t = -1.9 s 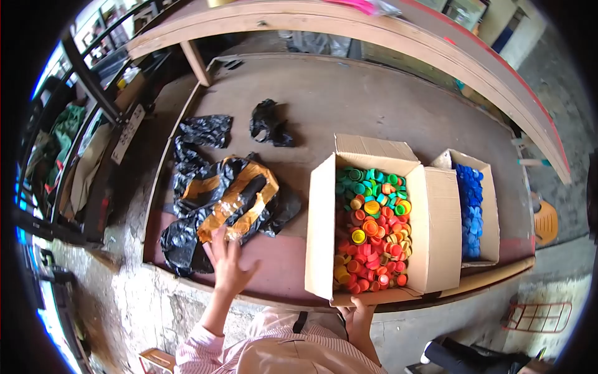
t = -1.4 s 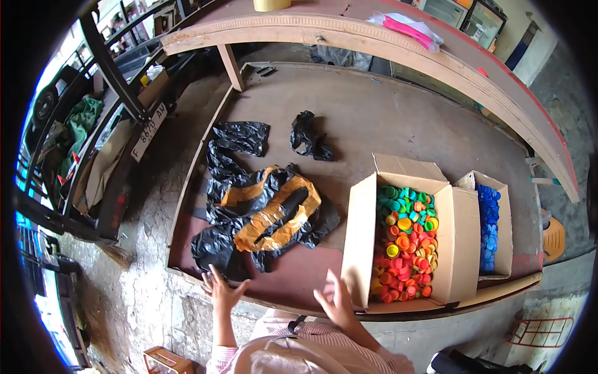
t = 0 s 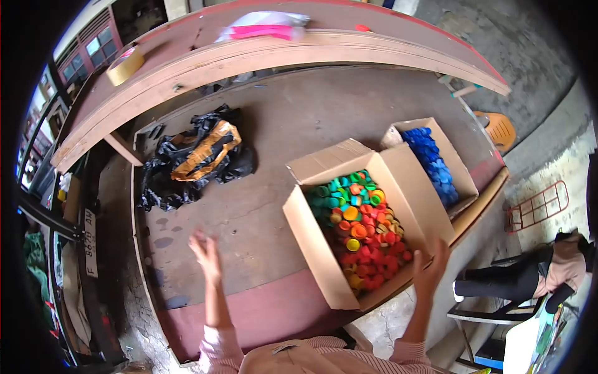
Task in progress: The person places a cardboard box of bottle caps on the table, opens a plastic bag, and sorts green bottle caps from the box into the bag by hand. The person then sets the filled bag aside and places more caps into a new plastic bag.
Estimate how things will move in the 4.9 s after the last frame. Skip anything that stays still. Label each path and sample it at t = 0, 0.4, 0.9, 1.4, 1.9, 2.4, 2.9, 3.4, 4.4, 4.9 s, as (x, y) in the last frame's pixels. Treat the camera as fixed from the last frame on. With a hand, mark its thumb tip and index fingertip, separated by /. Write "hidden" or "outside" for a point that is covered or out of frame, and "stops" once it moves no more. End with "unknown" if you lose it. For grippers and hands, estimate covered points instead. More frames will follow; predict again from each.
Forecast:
large cardboard box of mixed bottle caps: (363, 229) (369, 229) (351, 231) (378, 203) (383, 203) (392, 188) (398, 192) (400, 199) stops
small printed box of blue caps: (432, 166) (432, 166) (432, 166) (445, 162) (462, 160) (477, 152) stops
clear plastic bag: hidden hidden hidden hidden hidden hidden hidden (276, 13) (332, 1) (388, 85)
left hand: (213, 236)/(199, 228) (343, 282)/(328, 263) (333, 288)/(318, 267) (370, 257)/(354, 234) (376, 258)/(360, 235) (379, 232)/(364, 207) (326, 266)/(316, 248) (207, 362)/(203, 362) (214, 334)/(206, 326) (237, 306)/(225, 285)
right hand: (419, 251)/(435, 237) (445, 233)/(449, 221) (440, 220)/(447, 207) (457, 201)/(460, 200) (463, 188)/(470, 179) (435, 196)/(435, 190) (423, 182)/(433, 159) (332, 19)/(321, 10) outside (398, 189)/(395, 178)

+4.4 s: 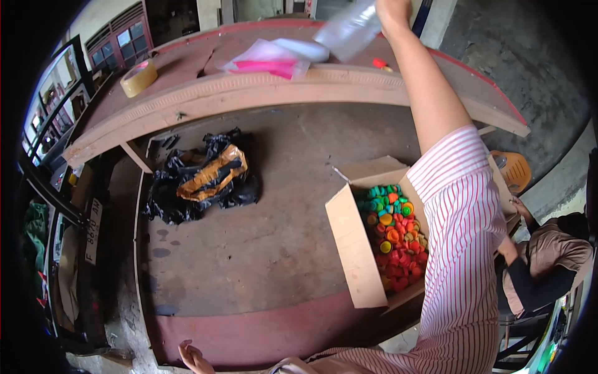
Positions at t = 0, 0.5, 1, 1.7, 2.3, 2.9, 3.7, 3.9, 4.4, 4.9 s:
clear plastic bag: (349, 30) (381, 160) (378, 357) (348, 327) (253, 327) (198, 371) (296, 346) (304, 345) (345, 333) (382, 303)
left hand: (194, 349)/(188, 341) (215, 335)/(208, 313) (312, 345)/(328, 315) (293, 333)/(283, 312) (198, 363)/(185, 354) outside/(167, 364) (293, 342)/(275, 327) (300, 343)/(289, 329) (331, 334)/(331, 327) (332, 332)/(339, 325)
right hand: outside (375, 278)/(373, 267) (434, 337)/(407, 354) (443, 292)/(414, 281) (346, 266)/(341, 244) (256, 141)/(244, 120) (306, 357)/(304, 344) (315, 347)/(313, 336) (357, 311)/(355, 300) (400, 311)/(399, 292)

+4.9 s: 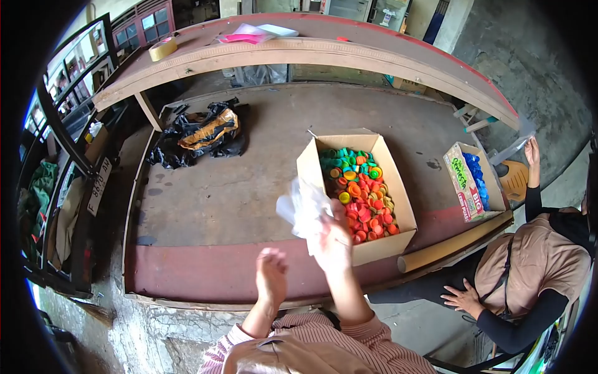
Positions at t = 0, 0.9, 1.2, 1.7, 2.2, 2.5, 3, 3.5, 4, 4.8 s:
clear plastic bag: (305, 208) (312, 223) (270, 196) (292, 231) (301, 232) (301, 229) (316, 201) (311, 218) (293, 237) (299, 238)
left hand: (269, 252)/(277, 247) (286, 274)/(313, 257) (296, 305)/(292, 282) (247, 334)/(244, 326) (253, 336)/(245, 330) (241, 325)/(229, 324) (180, 299)/(166, 298) (291, 224)/(295, 214) (279, 234)/(288, 231) (288, 244)/(281, 221)
right hand: (324, 220)/(325, 203) (341, 226)/(340, 212) (335, 193)/(338, 181) (332, 232)/(334, 218) (334, 233)/(333, 214) (342, 222)/(334, 209) (313, 228)/(330, 221) (313, 217)/(306, 219) (307, 219)/(301, 217) (316, 239)/(306, 208)

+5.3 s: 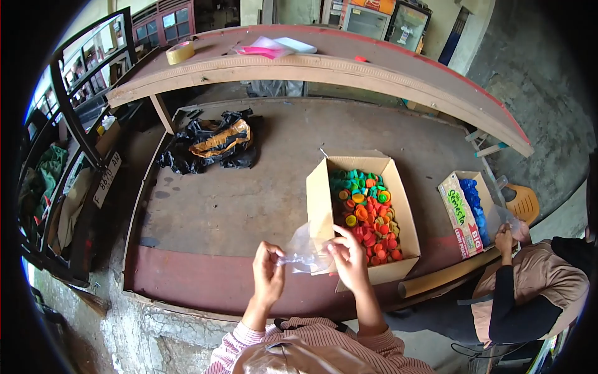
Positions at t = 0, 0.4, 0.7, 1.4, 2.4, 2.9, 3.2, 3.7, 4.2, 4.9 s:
large cardboard box of mixed bottle caps: (365, 215) (365, 215) (365, 215) (365, 215) (365, 216) (357, 206) (354, 223) (354, 223) (357, 228) (353, 231)
clear plastic bag: (306, 251) (307, 256) (333, 273) (325, 261) (276, 268) (252, 258) (244, 257) (247, 265) (227, 282) (219, 282)
left hand: (283, 259)/(282, 257) (303, 283)/(299, 277) (308, 288)/(309, 281) (322, 292)/(317, 284) (289, 291)/(271, 254) (268, 274)/(246, 239) (258, 273)/(234, 240) (265, 284)/(237, 248) (241, 301)/(217, 264) (236, 302)/(211, 266)
right hand: (332, 247)/(336, 226) (325, 282)/(329, 275) (342, 295)/(342, 301) (337, 282)/(338, 263) (329, 251)/(341, 235) (361, 257)/(352, 242) (408, 251)/(401, 248) (316, 267)/(320, 261) (324, 283)/(331, 275) (328, 236)/(330, 231)

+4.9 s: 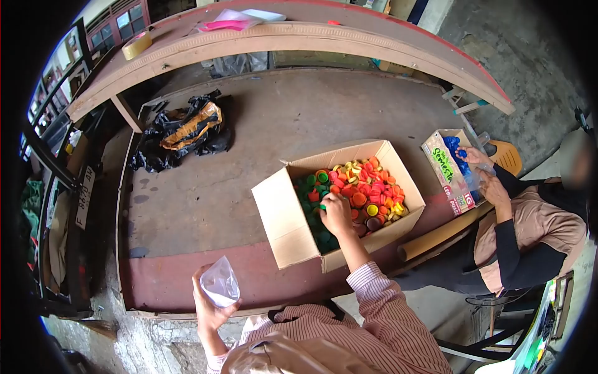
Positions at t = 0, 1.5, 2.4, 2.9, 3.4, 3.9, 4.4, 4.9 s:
clear plastic bag: (220, 283) (264, 256) (255, 263) (263, 260) (263, 258) (265, 259) (268, 262) (262, 263)
green bottle cap: (323, 207) (259, 257) (256, 254) (258, 257) (259, 261) hidden hidden hidden
teal bottle cap: hidden hidden (339, 216) (259, 260) (259, 255) hidden hidden hidden
teal bottle cap: hidden hidden hidden hidden (331, 230) (262, 259) stops
left hand: (242, 300)/(207, 267) (283, 273)/(252, 241) (279, 280)/(239, 254) (286, 278)/(252, 247) (283, 277)/(248, 248) (286, 280)/(253, 248) (286, 282)/(252, 252) (283, 282)/(246, 254)
right hand: (321, 210)/(322, 204) (280, 259)/(268, 227) (335, 217)/(337, 212) (280, 263)/(271, 249) (328, 232)/(330, 226) (278, 270)/(272, 257) (328, 236)/(328, 229) (329, 234)/(325, 229)

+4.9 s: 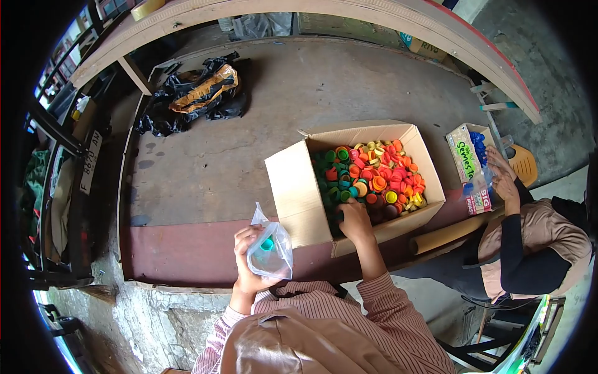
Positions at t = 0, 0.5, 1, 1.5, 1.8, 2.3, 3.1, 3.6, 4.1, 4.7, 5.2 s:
clear plastic bag: (270, 248) (270, 246) (271, 247) (276, 243) (277, 250) (283, 247) (276, 255) (248, 225) (246, 223) (217, 235) (253, 261)
teal bottle cap: hidden hidden (368, 194) (270, 249) (274, 247) (274, 251) hidden hidden hidden hidden hidden
left hand: (291, 270)/(253, 238) (290, 265)/(254, 233) (290, 267)/(256, 235) (293, 266)/(263, 225) (295, 274)/(262, 240) (301, 270)/(271, 234) (300, 278)/(259, 249) (190, 272)/(188, 222) (184, 271)/(185, 216) (239, 250)/(196, 223) (276, 269)/(236, 253)
right hand: (343, 217)/(340, 211) (339, 216)/(339, 211) (361, 205)/(371, 190) (346, 216)/(346, 208) (355, 220)/(352, 217) (304, 250)/(303, 245) (303, 235)/(306, 206) (303, 237)/(309, 213) (305, 248)/(308, 213) (359, 213)/(361, 204) (352, 224)/(353, 218)

